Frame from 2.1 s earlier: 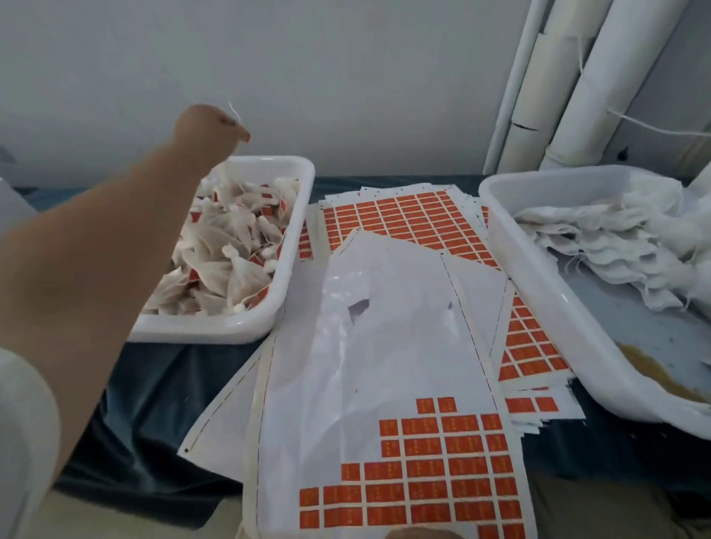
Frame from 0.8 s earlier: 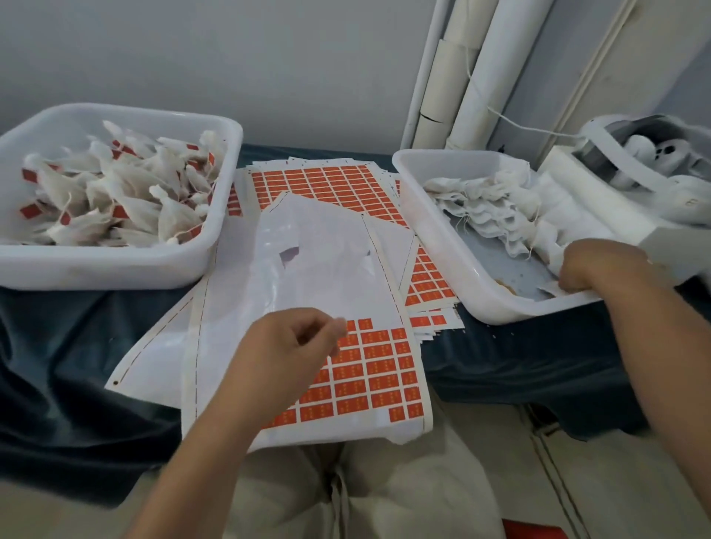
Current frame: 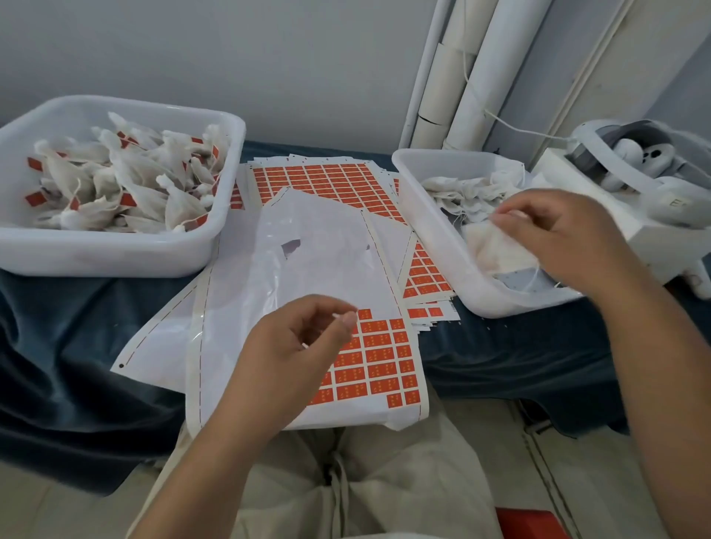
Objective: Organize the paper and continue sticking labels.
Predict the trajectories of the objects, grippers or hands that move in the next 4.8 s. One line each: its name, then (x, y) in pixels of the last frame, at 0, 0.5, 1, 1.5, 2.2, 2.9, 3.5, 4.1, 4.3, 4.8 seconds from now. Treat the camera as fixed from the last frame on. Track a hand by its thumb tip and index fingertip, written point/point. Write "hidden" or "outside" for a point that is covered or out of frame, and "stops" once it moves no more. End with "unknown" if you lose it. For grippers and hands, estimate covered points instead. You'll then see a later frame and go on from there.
white tea bag: (497, 247) (359, 355) (337, 328) (339, 335) (353, 363) (328, 337) (327, 355) (345, 376) (348, 383) (331, 390)
left hand: (351, 312)/(355, 312) (376, 336)/(354, 350) (327, 296)/(327, 313) (363, 326)/(367, 332) (367, 335)/(380, 344) (325, 299)/(350, 304) (335, 300)/(365, 330) (352, 326)/(358, 372) (349, 355)/(337, 394) (349, 347)/(338, 379)
right hand: (493, 215)/(492, 219) (369, 316)/(352, 294) (391, 301)/(373, 342) (438, 285)/(438, 327) (409, 287)/(399, 300) (363, 318)/(359, 334) (362, 324)/(356, 331) (355, 333)/(350, 335) (342, 348)/(342, 347) (363, 334)/(357, 336)

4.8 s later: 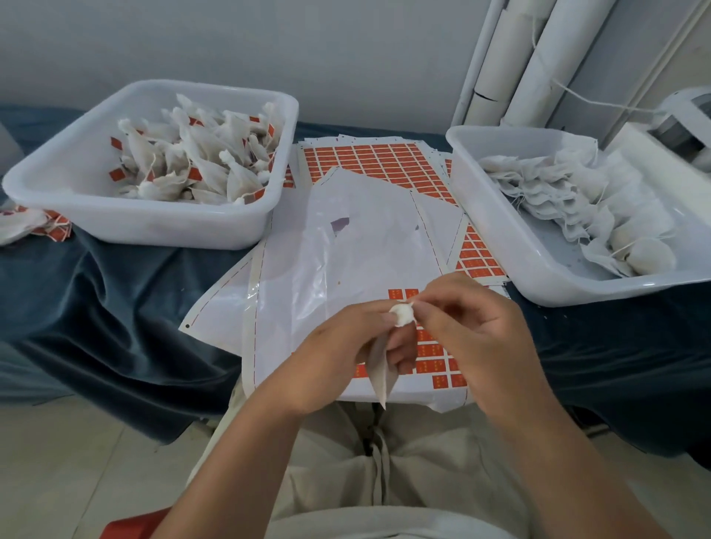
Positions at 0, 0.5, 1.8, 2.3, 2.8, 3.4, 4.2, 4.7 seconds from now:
white tea bag: (384, 358) (384, 356) (371, 353) (380, 348) (378, 351) (383, 369) (371, 358) (396, 336)
left hand: (403, 318)/(391, 348) (402, 315)/(390, 346) (395, 308)/(383, 333) (402, 303)/(396, 332) (400, 305)/(393, 335) (413, 322)/(407, 349) (400, 313)/(387, 341) (408, 285)/(407, 331)
right hand: (419, 305)/(412, 308) (430, 302)/(424, 311) (423, 301)/(413, 314) (431, 299)/(424, 313) (420, 306)/(412, 309) (439, 321)/(422, 340) (426, 306)/(422, 310) (430, 309)/(427, 324)

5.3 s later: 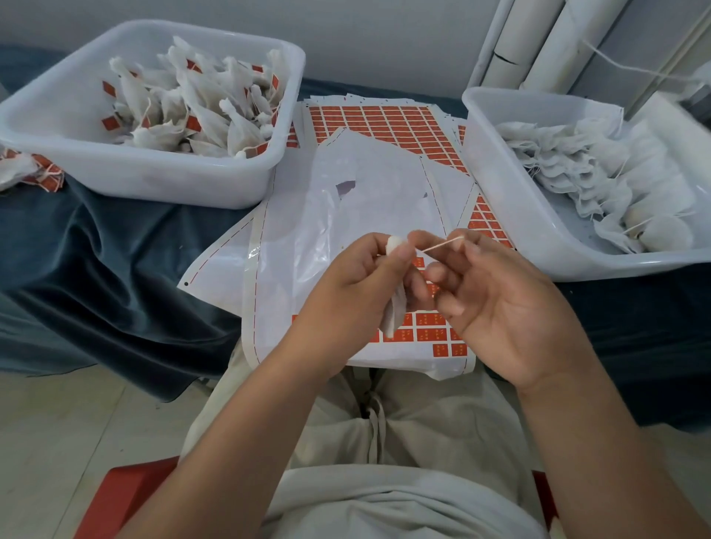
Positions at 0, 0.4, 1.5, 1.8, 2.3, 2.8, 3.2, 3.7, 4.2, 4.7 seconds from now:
white tea bag: (393, 296) (387, 271) (511, 318) (519, 356) (497, 321) (490, 331) (487, 344) (524, 309) (401, 331) (414, 327)
white sheet of orange labels: (354, 275) (354, 275) (358, 275) (351, 265) (347, 258) (351, 258) (349, 262) (340, 282) stops
orange label sticker: (449, 349) (449, 349) (449, 349) (449, 310) (451, 246) (461, 259) (430, 264) (420, 266) (409, 276) (424, 286)
left hand: (405, 241)/(414, 266) (422, 258)/(406, 272) (439, 366)/(445, 300) (426, 313)/(425, 281) (432, 275)/(422, 236) (441, 273)/(437, 253) (410, 256)/(416, 268) (401, 256)/(403, 262) (403, 262)/(412, 265) (419, 274)/(415, 239)
right hand: (454, 246)/(446, 245) (463, 248)/(459, 249) (518, 243)/(519, 254) (472, 271)/(467, 290) (472, 259)/(458, 244) (469, 270)/(449, 277) (461, 301)/(443, 296) (558, 233)/(528, 198) (413, 275)/(396, 272) (427, 265)/(413, 258)

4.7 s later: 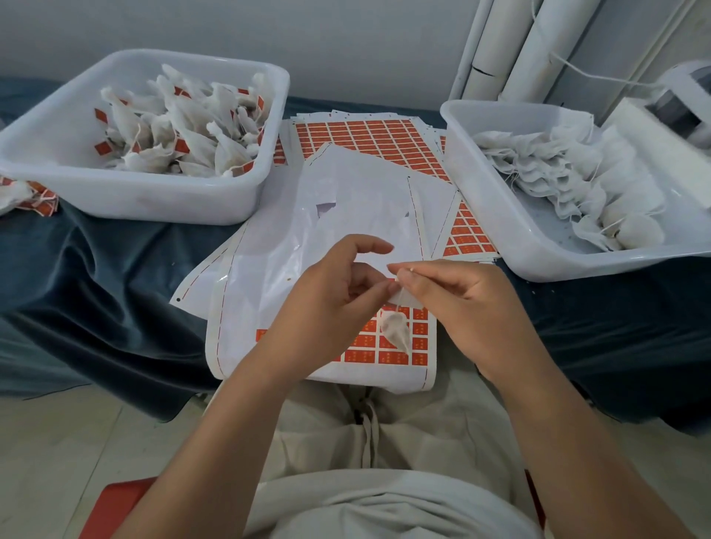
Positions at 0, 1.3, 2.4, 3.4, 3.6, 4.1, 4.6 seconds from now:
white tea bag: (394, 330) (363, 344) (358, 341) (357, 340) (364, 333) (212, 131) (206, 113)
orange label sticker: (401, 291) (408, 285) (405, 289) (397, 283) (393, 280) (227, 41) (223, 74)
left hand: (399, 280)/(393, 247) (399, 275)/(408, 302) (406, 266)/(402, 290) (384, 265)/(392, 282) (382, 261)/(390, 279) (226, 36)/(238, 44) (210, 69)/(205, 79)
right hand: (405, 271)/(390, 265) (422, 254)/(408, 249) (408, 252)/(401, 246) (404, 276)/(399, 302) (400, 276)/(396, 302) (402, 280)/(391, 312) (416, 273)/(409, 297)

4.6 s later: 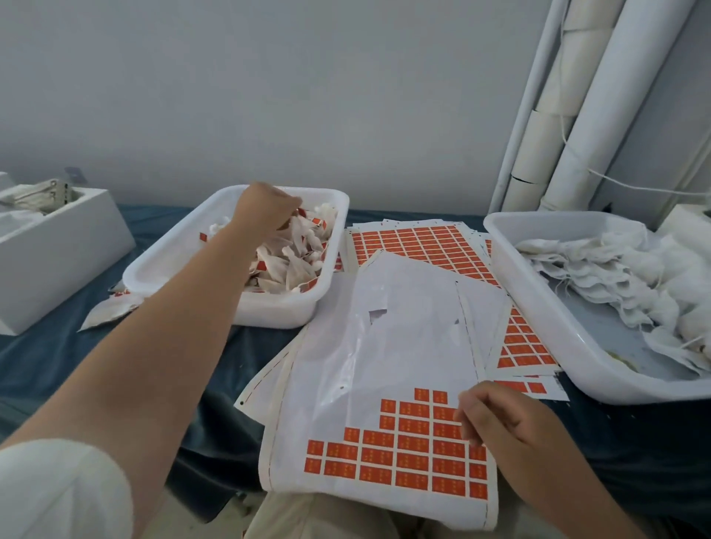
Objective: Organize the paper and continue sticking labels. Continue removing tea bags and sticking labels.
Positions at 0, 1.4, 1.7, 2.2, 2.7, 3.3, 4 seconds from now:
white tea bag: hidden (632, 325) (613, 276) (446, 408) (427, 418) (442, 430) (461, 446)
left hand: (291, 208)/(286, 215) (466, 416)/(449, 441) (464, 408)/(459, 410) (494, 419)/(458, 345) (466, 409)/(456, 427) (454, 408)/(452, 441) (471, 454)/(440, 482)
right hand: (471, 402)/(465, 423) (679, 312)/(678, 324) (660, 272)/(654, 277) (476, 389)/(463, 391) (461, 411)/(484, 453) (528, 376)/(529, 392) (516, 371)/(505, 389)

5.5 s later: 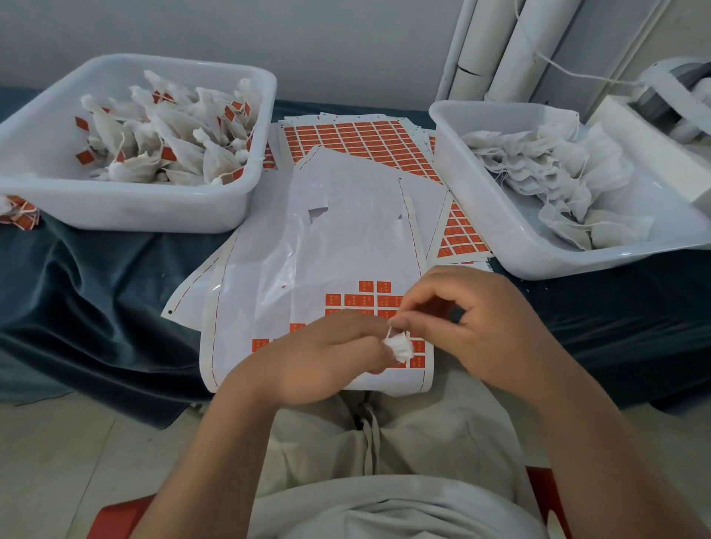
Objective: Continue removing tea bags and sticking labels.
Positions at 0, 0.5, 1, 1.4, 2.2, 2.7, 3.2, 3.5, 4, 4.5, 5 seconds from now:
white tea bag: (398, 348) (366, 306) (352, 311) (350, 312) (356, 269) (360, 289) hidden hidden hidden hidden hidden
white sheet of orange labels: (318, 295) (318, 295) (318, 295) (318, 295) (318, 295) (318, 295) (318, 295) (318, 295) (313, 303) (317, 312) (328, 295)
left hand: (392, 346)/(372, 369) (379, 289)/(380, 306) (374, 285)/(366, 317) (381, 282)/(368, 308) (373, 252)/(365, 301) (347, 253)/(365, 283) (384, 273)/(378, 311) (358, 267)/(362, 300) (387, 307)/(363, 273) (396, 300)/(367, 292) (383, 282)/(370, 307)
right hand: (394, 319)/(395, 319) (399, 290)/(388, 300) (398, 299)/(384, 318) (397, 290)/(400, 295) (404, 296)/(398, 305) (413, 272)/(417, 274) (435, 264)/(438, 266) (428, 267)/(422, 271) (455, 257)/(439, 263) (401, 286)/(390, 290) (418, 267)/(401, 265)

